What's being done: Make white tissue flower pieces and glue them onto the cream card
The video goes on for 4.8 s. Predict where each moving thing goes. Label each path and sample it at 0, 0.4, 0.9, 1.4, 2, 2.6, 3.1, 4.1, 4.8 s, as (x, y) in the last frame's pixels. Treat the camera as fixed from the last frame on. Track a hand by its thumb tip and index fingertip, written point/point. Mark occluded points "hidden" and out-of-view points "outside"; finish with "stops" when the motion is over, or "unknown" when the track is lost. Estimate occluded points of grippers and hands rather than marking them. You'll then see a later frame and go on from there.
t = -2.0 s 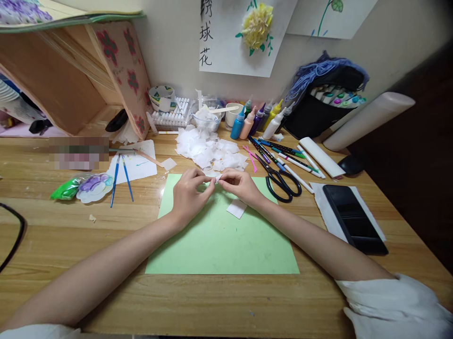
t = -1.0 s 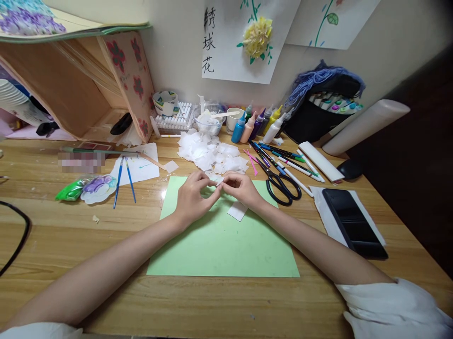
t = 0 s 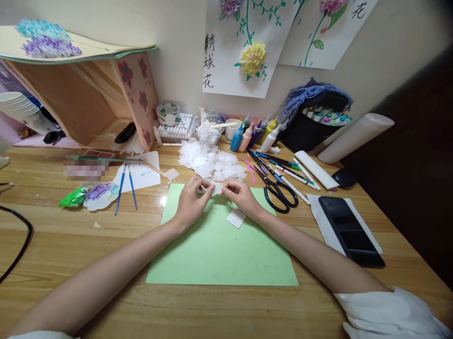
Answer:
small white tissue square stack: (211, 187) (207, 187) (197, 189) (198, 188) (200, 190) (204, 194) (205, 194) (208, 194) (210, 195)
thin white tissue piece: (218, 188) (217, 189) (225, 179) hidden hidden hidden hidden hidden hidden
left hand: (214, 187)/(211, 191) (211, 184)/(209, 189) (200, 187)/(197, 180) (196, 191)/(193, 187) (202, 193)/(199, 190) (206, 198)/(203, 192) (206, 196)/(203, 198) (206, 187)/(207, 185) (217, 201)/(217, 200)
right hand: (220, 188)/(222, 196) (221, 188)/(223, 196) (232, 180)/(231, 177) (232, 184)/(224, 184) (220, 194)/(214, 192) (215, 197)/(213, 196) (216, 196)/(213, 196) (216, 197)/(214, 198) (217, 198)/(219, 200)

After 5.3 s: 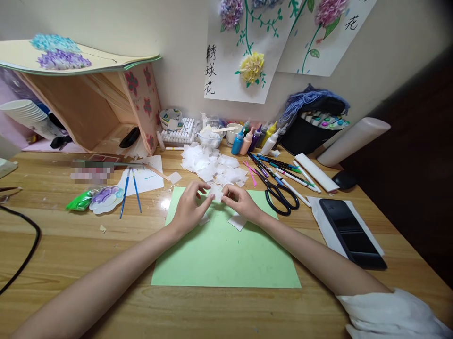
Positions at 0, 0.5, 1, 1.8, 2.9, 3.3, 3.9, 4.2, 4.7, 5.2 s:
left hand: (214, 195)/(211, 194) (213, 199)/(214, 192) (215, 201)/(215, 201) (214, 199)/(212, 203) (211, 194)/(209, 198) (201, 186)/(200, 191) (215, 199)/(218, 197) stops

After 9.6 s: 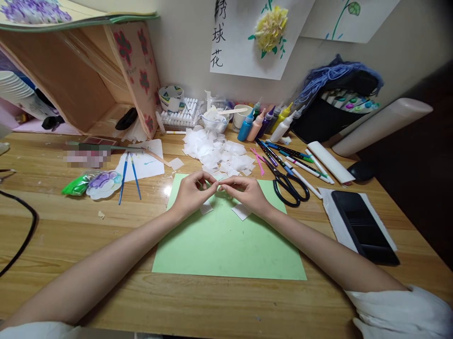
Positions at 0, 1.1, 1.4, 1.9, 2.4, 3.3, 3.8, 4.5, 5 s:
left hand: (219, 184)/(215, 185) (221, 187)/(217, 187) (222, 187)/(220, 187) (220, 189)/(220, 192) (214, 187)/(213, 192) (215, 183)/(213, 192) (205, 172)/(206, 184) (221, 184)/(220, 171) (215, 179)/(218, 173)
right hand: (222, 187)/(218, 185) (221, 186)/(221, 190) (223, 184)/(224, 187) (222, 190)/(224, 192) (226, 182)/(232, 185) (227, 183)/(232, 185) (232, 178)/(235, 181) (225, 182)/(229, 185) (224, 182)/(226, 182)

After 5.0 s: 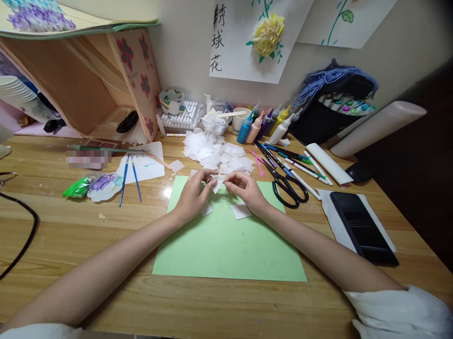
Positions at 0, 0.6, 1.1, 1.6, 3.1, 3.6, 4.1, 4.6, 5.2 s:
left hand: (215, 181)/(217, 175) (220, 186)/(218, 176) (215, 181)/(217, 181) (217, 181)/(218, 185) (219, 186)/(216, 186) (218, 186)/(215, 187) (216, 190)/(214, 192) (217, 192)/(213, 195) (216, 193)/(214, 196)
right hand: (224, 183)/(225, 184) (223, 185)/(222, 185) (224, 191)/(213, 178) (223, 193)/(211, 180) (222, 187)/(217, 185) (222, 187)/(216, 186) (220, 189)/(218, 189) (220, 189)/(220, 190) (219, 190)/(221, 191)

